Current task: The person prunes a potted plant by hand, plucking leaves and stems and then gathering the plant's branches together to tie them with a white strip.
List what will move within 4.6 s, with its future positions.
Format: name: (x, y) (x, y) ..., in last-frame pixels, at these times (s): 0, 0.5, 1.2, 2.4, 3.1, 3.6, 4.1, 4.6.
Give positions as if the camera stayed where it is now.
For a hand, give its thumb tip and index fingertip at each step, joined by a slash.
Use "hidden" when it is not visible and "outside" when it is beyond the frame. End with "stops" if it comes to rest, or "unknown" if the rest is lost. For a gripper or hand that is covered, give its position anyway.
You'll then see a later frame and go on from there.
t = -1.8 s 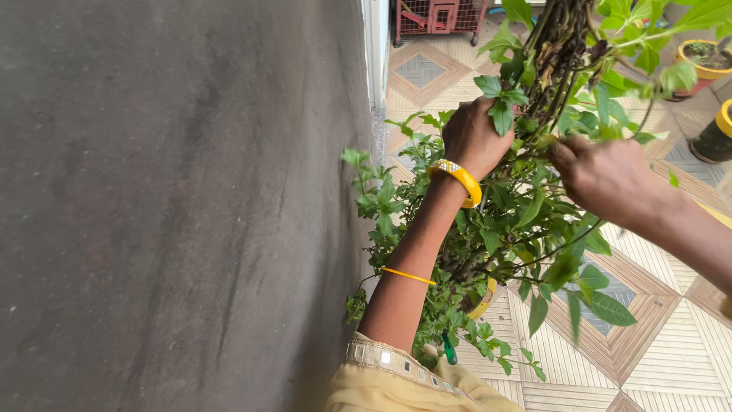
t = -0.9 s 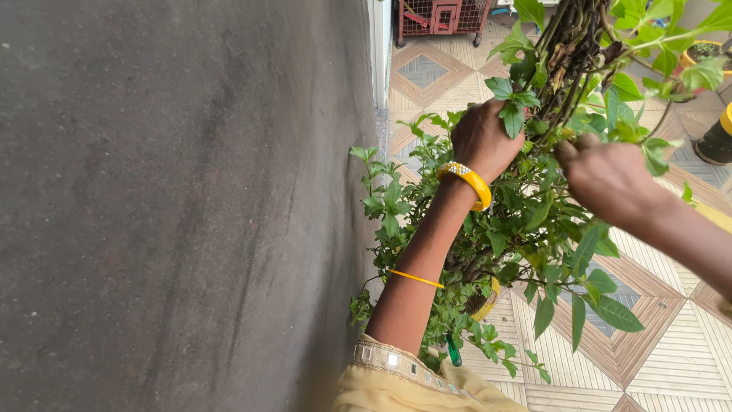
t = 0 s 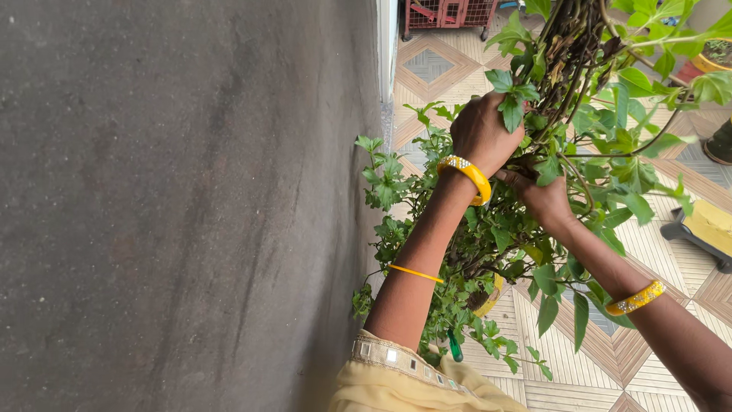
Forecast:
leafy potted vine plant: (532, 154) (532, 152) (515, 159) (522, 158) (525, 160) (516, 164) (520, 158) (522, 163)
small bunch of plucked leaves: hidden hidden hidden (584, 109) (607, 83) (601, 77) (595, 72) (542, 62)
left hand: (523, 106)/(516, 113) (525, 100)/(523, 102) (507, 108)/(496, 115) (502, 121)/(505, 111) (506, 112)/(511, 102) (504, 111)/(507, 106) (499, 103)/(492, 115) (501, 103)/(499, 113)
right hand: (502, 174)/(508, 168) (510, 228)/(517, 239) (514, 135)/(523, 111) (565, 111)/(570, 105) (584, 82)/(581, 85) (537, 101)/(536, 66) (566, 84)/(567, 74) (552, 72)/(554, 47)

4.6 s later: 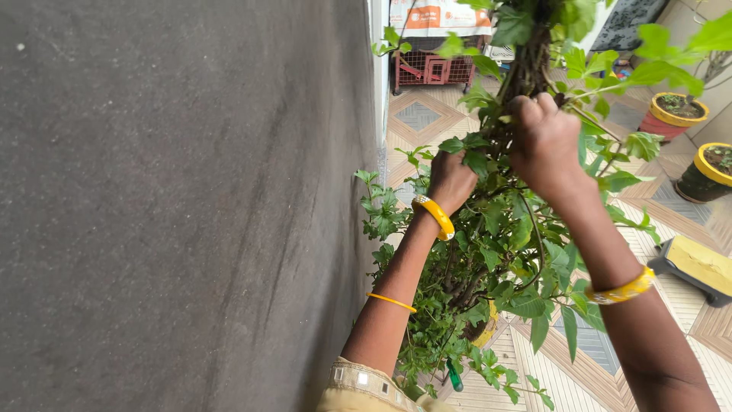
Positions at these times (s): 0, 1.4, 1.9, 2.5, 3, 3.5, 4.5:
leafy potted vine plant: (503, 200) (498, 220) (474, 198) (481, 218) (503, 209) (502, 207) (502, 202)
small bunch of plucked leaves: (509, 118) (628, 206) hidden hidden hidden hidden hidden
left hand: (481, 151)/(480, 160) (481, 155)/(472, 165) (445, 124)/(420, 125) (455, 152)/(436, 153) (486, 147)/(475, 150) (485, 147)/(470, 159) (484, 144)/(470, 152)
right hand: (518, 125)/(517, 106) (605, 216)/(601, 213) (585, 244)/(595, 242) (675, 190)/(673, 176) (567, 100)/(568, 92) (522, 116)/(543, 103) (540, 109)/(555, 93)

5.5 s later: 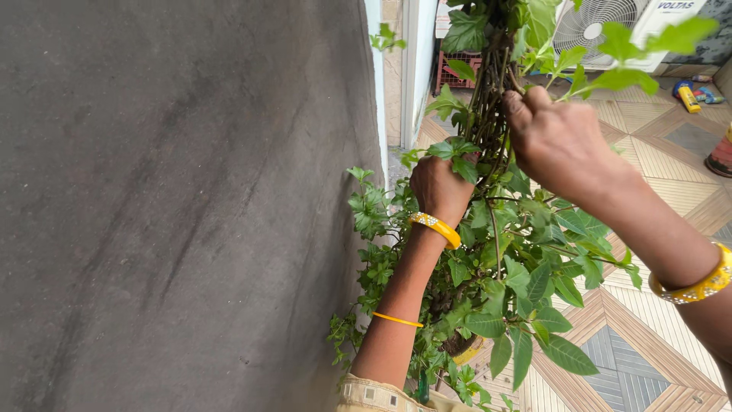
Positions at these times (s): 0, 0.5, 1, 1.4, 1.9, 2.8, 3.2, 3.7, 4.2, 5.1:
leafy potted vine plant: (486, 208) (484, 212) (481, 211) (477, 207) (480, 208) (476, 210) (478, 208) (470, 205) (466, 203) (475, 205)
left hand: (475, 153)/(464, 153) (469, 155)/(463, 148) (469, 156)/(460, 160) (468, 143)/(467, 135) (463, 145)/(470, 134) (463, 147)/(457, 149) (473, 146)/(459, 128) (456, 140)/(457, 134) (454, 145)/(455, 141) (475, 147)/(473, 141)
right hand: (520, 124)/(510, 91) (529, 132)/(524, 111) (500, 152)/(491, 132) (498, 157)/(492, 145) (490, 151)/(488, 129) (496, 174)/(487, 153) (499, 155)/(499, 153) (481, 162)/(468, 117) (484, 141)/(475, 123) (516, 137)/(512, 125)

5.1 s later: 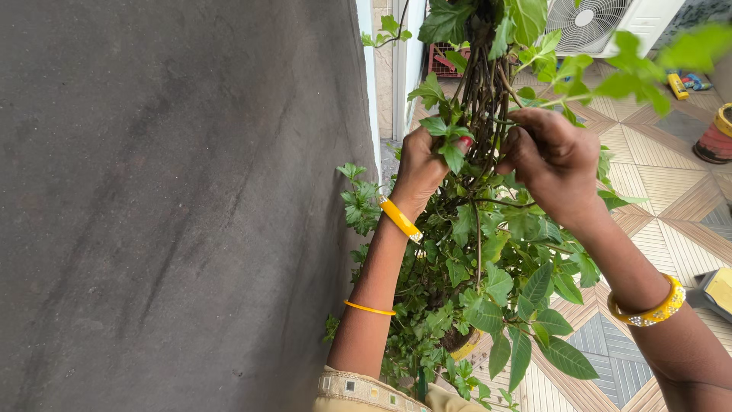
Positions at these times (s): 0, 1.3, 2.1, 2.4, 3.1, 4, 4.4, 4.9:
left hand: (466, 143)/(464, 136) (476, 149)/(460, 130) (463, 150)/(460, 133) (457, 154)/(452, 129) (460, 155)/(449, 131) (445, 165)/(439, 162) (463, 160)/(439, 128) (459, 167)/(466, 162)
right hand: (512, 132)/(506, 120) (526, 115)/(536, 116) (502, 170)/(492, 139) (485, 156)/(487, 151) (486, 169)/(475, 153) (486, 163)/(485, 169) (491, 159)/(490, 139) (487, 160)/(489, 129)

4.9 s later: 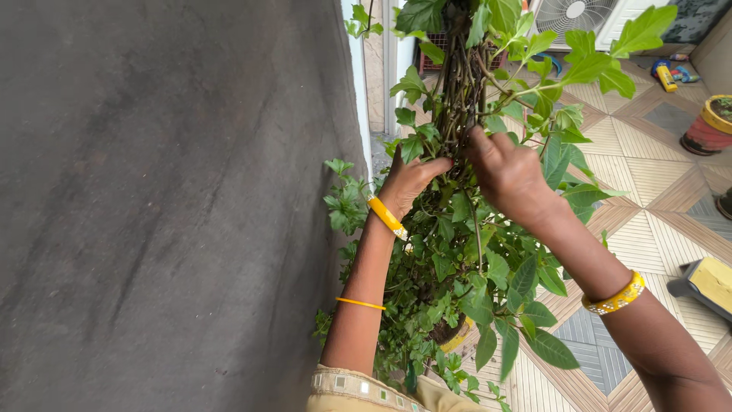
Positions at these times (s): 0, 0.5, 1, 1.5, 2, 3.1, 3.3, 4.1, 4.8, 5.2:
leafy potted vine plant: (457, 197) (455, 197) (451, 198) (453, 198) (442, 194) (439, 212) (439, 211) (444, 209) (434, 211) (435, 210)
left hand: (447, 163)/(454, 159) (445, 162)/(447, 147) (435, 160)/(429, 142) (444, 158)/(436, 143) (435, 155)/(442, 135) (435, 167)/(442, 158) (433, 165)/(443, 154) (436, 161)/(440, 153) (429, 159)/(438, 145) (429, 162)/(436, 151)
right hand: (473, 157)/(475, 125) (475, 158)/(474, 138) (469, 173)/(458, 152) (473, 169)/(461, 152) (458, 184)/(459, 152) (475, 181)/(472, 186) (471, 181)/(469, 178) (476, 194)/(478, 183) (466, 181)/(462, 176) (459, 178)/(464, 174)

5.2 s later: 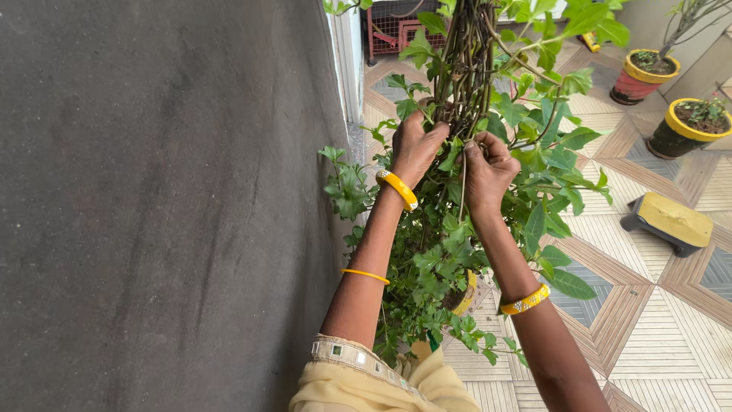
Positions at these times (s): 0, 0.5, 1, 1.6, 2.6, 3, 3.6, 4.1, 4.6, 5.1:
leafy potted vine plant: (452, 172) (452, 168) (473, 157) (456, 159) (458, 190) (460, 183) (469, 173) (453, 169) (476, 148) (486, 156)
left hand: (443, 126)/(446, 114) (442, 118)/(410, 95) (458, 179)/(440, 140) (431, 202)/(426, 200) (375, 237)/(381, 217) (391, 218)/(386, 196) (394, 179)/(386, 154) (417, 200)/(385, 168) (507, 172)/(514, 154) (487, 155)/(457, 127)
right hand: (470, 138)/(473, 134) (469, 180)/(465, 181) (493, 172)/(488, 166) (482, 201)/(475, 201) (457, 255)/(450, 249) (400, 291)/(404, 298) (480, 153)/(472, 153) (450, 157)/(456, 158) (484, 132)/(476, 130) (480, 134)/(479, 140)

